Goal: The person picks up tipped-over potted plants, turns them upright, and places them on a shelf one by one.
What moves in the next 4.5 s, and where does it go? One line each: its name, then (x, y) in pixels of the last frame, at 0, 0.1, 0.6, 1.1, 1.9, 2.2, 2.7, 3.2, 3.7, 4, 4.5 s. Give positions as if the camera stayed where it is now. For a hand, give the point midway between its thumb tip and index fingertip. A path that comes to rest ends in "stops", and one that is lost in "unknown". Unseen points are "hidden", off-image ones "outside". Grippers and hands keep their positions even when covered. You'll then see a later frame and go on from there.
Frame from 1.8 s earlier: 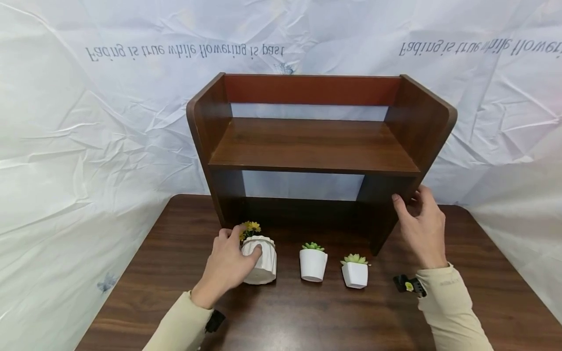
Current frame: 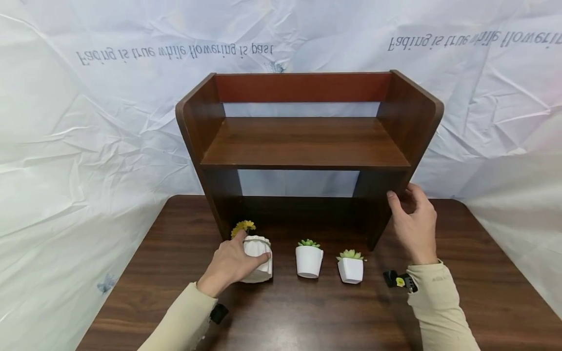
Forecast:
white ribbed pot with yellow flowers: (255, 257) (254, 257) (255, 257) (255, 255) (256, 251) (257, 248) (257, 244) (256, 239) (254, 237) (254, 239) (255, 244)

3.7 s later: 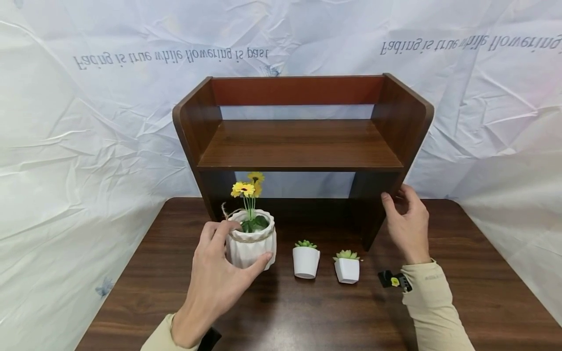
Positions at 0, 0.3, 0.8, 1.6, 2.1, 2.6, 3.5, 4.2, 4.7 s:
white ribbed pot with yellow flowers: (251, 238) (251, 239) (251, 244) (246, 230) (241, 212) (239, 189) (243, 152) (247, 132) (253, 123)
left hand: (256, 246) (257, 250) (257, 255) (252, 244) (244, 225) (243, 197) (249, 156) (253, 131) (259, 120)

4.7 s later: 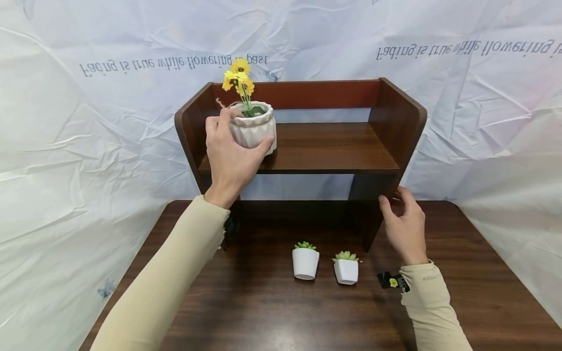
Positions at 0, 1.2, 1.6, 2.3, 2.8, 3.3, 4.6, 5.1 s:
left hand: (258, 123) (255, 121) (254, 119) (231, 133) (209, 151) (204, 176) (212, 202) (212, 204)

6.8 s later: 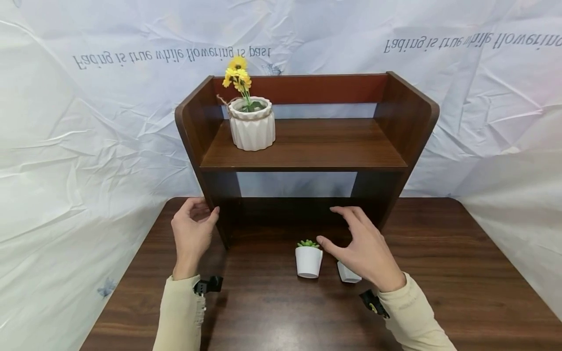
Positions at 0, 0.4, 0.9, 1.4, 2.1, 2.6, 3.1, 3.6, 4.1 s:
right hand: (327, 225) (313, 235) (308, 243) (306, 250) (305, 254) stops

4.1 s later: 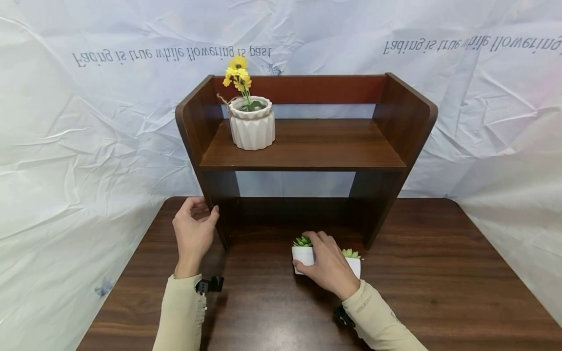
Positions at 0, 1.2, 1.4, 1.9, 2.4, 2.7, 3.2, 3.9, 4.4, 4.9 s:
round white pot with green succulent: (304, 255) (303, 252) (303, 250) (306, 245) (307, 238) (307, 232) (305, 224) (310, 209) (314, 192) (312, 186)
right hand: (300, 251) (299, 246) (299, 244) (302, 239) (303, 232) (302, 226) (300, 218) (304, 202) (308, 186) (307, 179)

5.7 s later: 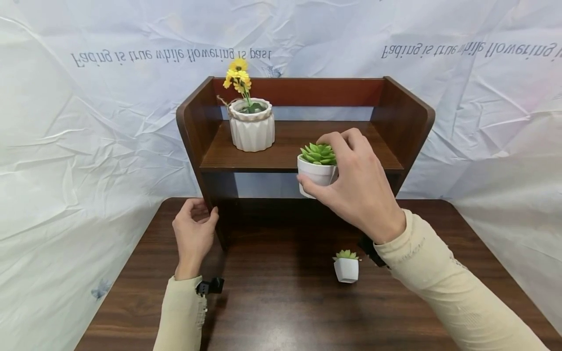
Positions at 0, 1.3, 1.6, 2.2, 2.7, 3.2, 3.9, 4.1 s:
round white pot with green succulent: (317, 170) (312, 142) (311, 137) (311, 131) (305, 128) stops
right hand: (312, 163) (308, 131) (307, 127) (307, 121) (302, 118) (301, 117) (306, 118) (309, 121)

